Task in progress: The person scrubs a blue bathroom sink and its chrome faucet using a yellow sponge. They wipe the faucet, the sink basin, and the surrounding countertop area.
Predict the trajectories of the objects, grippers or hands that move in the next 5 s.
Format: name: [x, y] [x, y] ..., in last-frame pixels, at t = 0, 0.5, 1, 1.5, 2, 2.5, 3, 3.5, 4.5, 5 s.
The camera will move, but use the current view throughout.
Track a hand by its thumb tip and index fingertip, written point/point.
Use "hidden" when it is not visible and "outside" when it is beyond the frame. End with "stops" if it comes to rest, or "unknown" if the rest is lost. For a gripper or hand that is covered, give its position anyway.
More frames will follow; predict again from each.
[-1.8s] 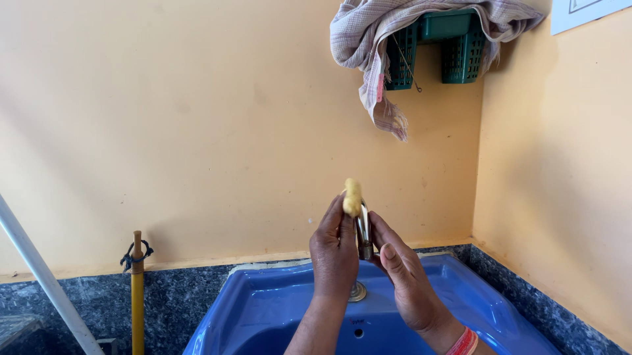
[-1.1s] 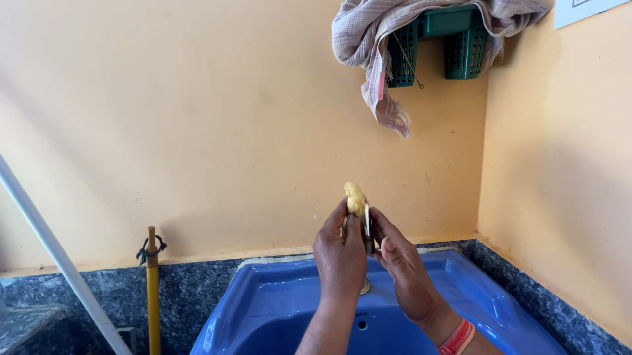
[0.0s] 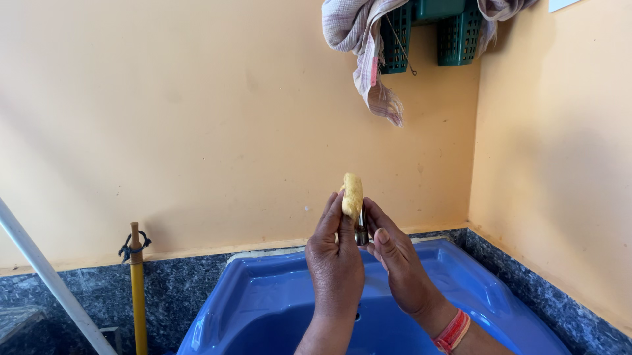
yellow sponge: [353, 196] [354, 197] [345, 211] [353, 205] [353, 213] [364, 206] [380, 210] [373, 211] [362, 219] [352, 226]
left hand: [347, 214]/[346, 193] [349, 209]/[347, 188] [347, 223]/[349, 209] [349, 224]/[343, 204] [336, 225]/[333, 200] [356, 215]/[353, 194] [348, 226]/[351, 219] [341, 233]/[353, 217] [316, 218]/[331, 214] [299, 212]/[342, 215]
right hand: [383, 228]/[363, 198] [380, 227]/[363, 198] [386, 225]/[365, 198] [381, 222]/[381, 193] [371, 227]/[373, 209] [370, 228]/[372, 196] [398, 211]/[379, 194] [379, 219]/[372, 196] [356, 245]/[360, 210] [351, 258]/[348, 224]

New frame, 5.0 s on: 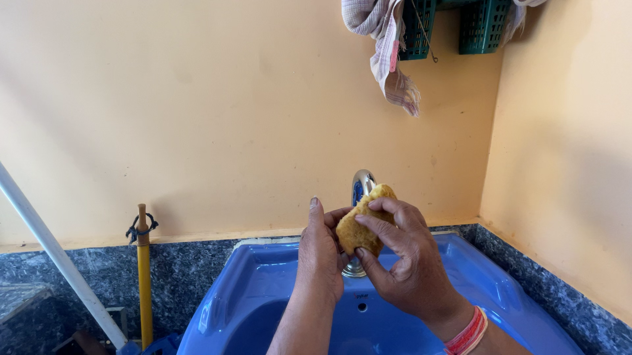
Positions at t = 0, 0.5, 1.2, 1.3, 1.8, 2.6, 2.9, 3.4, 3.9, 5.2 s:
yellow sponge: [366, 220] [377, 211] [376, 212] [372, 215] [358, 230] [369, 219] [358, 232] [382, 209] [358, 229] [378, 203]
left hand: [310, 203]/[354, 209] [307, 204]/[354, 211] [306, 204]/[355, 210] [306, 203]/[355, 210] [304, 203]/[352, 207] [306, 202]/[355, 209] [305, 202]/[354, 207] [307, 202]/[355, 211] [306, 201]/[354, 207] [334, 204]/[329, 180]
right hand: [363, 252]/[362, 217] [370, 238]/[369, 208] [367, 240]/[369, 212] [367, 243]/[368, 214] [359, 259]/[356, 231] [366, 246]/[366, 222] [358, 261]/[356, 235] [372, 235]/[375, 212] [356, 261]/[353, 243] [377, 235]/[375, 212]

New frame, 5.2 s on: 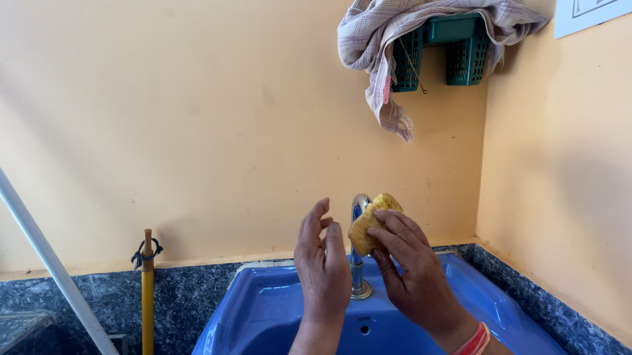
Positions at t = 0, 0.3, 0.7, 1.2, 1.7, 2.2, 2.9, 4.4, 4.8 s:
yellow sponge: [372, 223] [371, 213] [375, 210] [372, 196] [351, 228] [346, 200] [341, 237] [330, 249] [324, 265]
left hand: [332, 224]/[327, 202] [379, 255]/[381, 218] [391, 229]/[383, 201] [371, 209]/[370, 186] [339, 219]/[354, 227] [342, 218]/[347, 196] [341, 252]/[351, 235] [328, 256]/[333, 243] [322, 272]/[326, 258]
right hand: [372, 252]/[370, 231] [397, 262]/[397, 211] [405, 245]/[416, 208] [401, 245]/[406, 212] [399, 243]/[402, 214] [398, 244]/[401, 215] [387, 277]/[386, 245] [392, 325]/[370, 294] [390, 326]/[372, 295]

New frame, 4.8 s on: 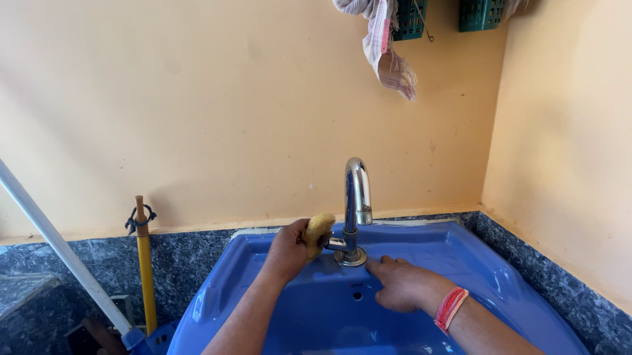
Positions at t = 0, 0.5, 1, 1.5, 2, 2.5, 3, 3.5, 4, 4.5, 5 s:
yellow sponge: [318, 234] [326, 224] [329, 226] [330, 224] [327, 216] [329, 224] [327, 231] [325, 232] [328, 222] [305, 238] [287, 231]
left hand: [316, 241]/[320, 227] [316, 232]/[329, 216] [317, 238]/[325, 223] [317, 232]/[327, 220] [322, 227]/[327, 211] [317, 233]/[329, 220] [327, 244]/[323, 227] [327, 247]/[320, 232] [320, 227]/[323, 216] [294, 251]/[302, 240] [294, 239]/[298, 233]
right hand: [384, 295]/[367, 264] [377, 295]/[367, 257] [375, 298]/[369, 257] [373, 299]/[368, 258] [371, 300]/[368, 257] stops

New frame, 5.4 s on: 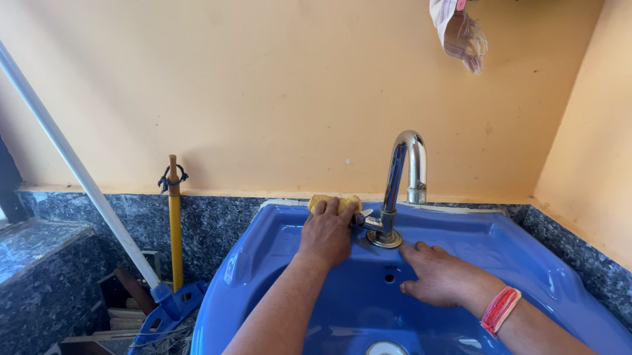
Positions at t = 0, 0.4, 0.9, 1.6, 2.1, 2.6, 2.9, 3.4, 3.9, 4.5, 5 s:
yellow sponge: [334, 206] [311, 207] [323, 209] [298, 206] [319, 209] [328, 210] [321, 211] [336, 213] [317, 212] [337, 211] [336, 211]
left hand: [343, 231]/[353, 205] [350, 239]/[329, 202] [369, 243]/[337, 204] [356, 233]/[311, 198] [373, 244]/[331, 201] [381, 247]/[340, 206] [377, 247]/[334, 205] [377, 241]/[348, 205] [343, 238]/[329, 199] [369, 245]/[353, 214] [379, 254]/[351, 211]
right hand: [402, 289]/[403, 244] [403, 290]/[402, 248] [401, 290]/[399, 246] [402, 291]/[398, 250] [401, 291]/[398, 248] [403, 292]/[399, 251] [402, 291]/[399, 249] [400, 292]/[396, 248] [400, 292]/[398, 252] [399, 292]/[396, 250] [400, 295]/[396, 257]

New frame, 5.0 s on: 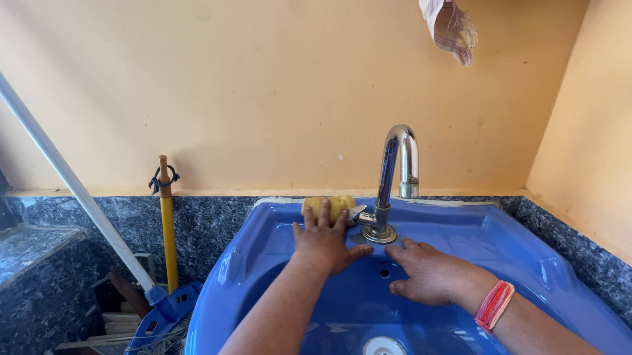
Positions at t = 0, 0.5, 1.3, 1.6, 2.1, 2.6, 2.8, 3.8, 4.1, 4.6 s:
yellow sponge: [328, 209] [307, 209] [316, 210] [325, 210] [329, 209] [314, 210] [326, 211] [340, 230] [331, 228] [296, 233]
left hand: [371, 251]/[343, 209] [358, 240]/[321, 203] [359, 246]/[328, 204] [375, 252]/[340, 207] [371, 254]/[342, 207] [358, 246]/[326, 201] [370, 254]/[336, 208] [333, 243]/[341, 229] [336, 239]/[341, 233] [333, 249]/[303, 234]

